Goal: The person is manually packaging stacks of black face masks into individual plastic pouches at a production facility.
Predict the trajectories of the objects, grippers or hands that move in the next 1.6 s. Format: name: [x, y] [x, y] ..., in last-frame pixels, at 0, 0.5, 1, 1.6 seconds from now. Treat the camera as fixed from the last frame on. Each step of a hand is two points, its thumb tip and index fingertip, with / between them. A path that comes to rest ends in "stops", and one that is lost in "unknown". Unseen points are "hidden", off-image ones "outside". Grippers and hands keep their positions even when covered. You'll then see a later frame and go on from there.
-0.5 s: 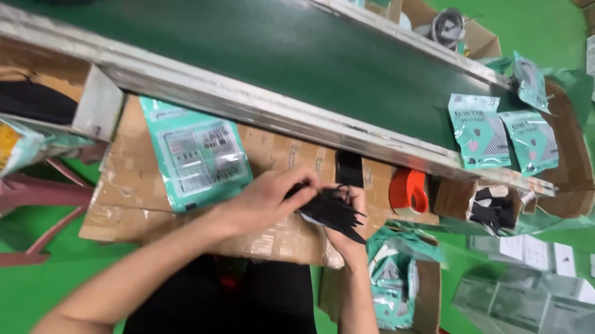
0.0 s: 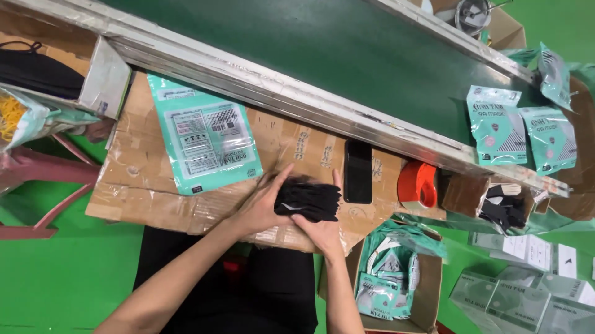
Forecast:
stack of black face masks: [308, 200] [290, 178] [266, 208] [277, 177]
teal plastic pouch: [210, 144] [214, 134] [225, 153] [241, 131]
left hand: [294, 223]/[288, 164] [228, 174]/[233, 165] [248, 181]/[252, 173] [263, 187]/[261, 179]
right hand: [298, 213]/[329, 176] [307, 176]/[313, 161] [275, 194]/[282, 187] [296, 201]/[300, 198]

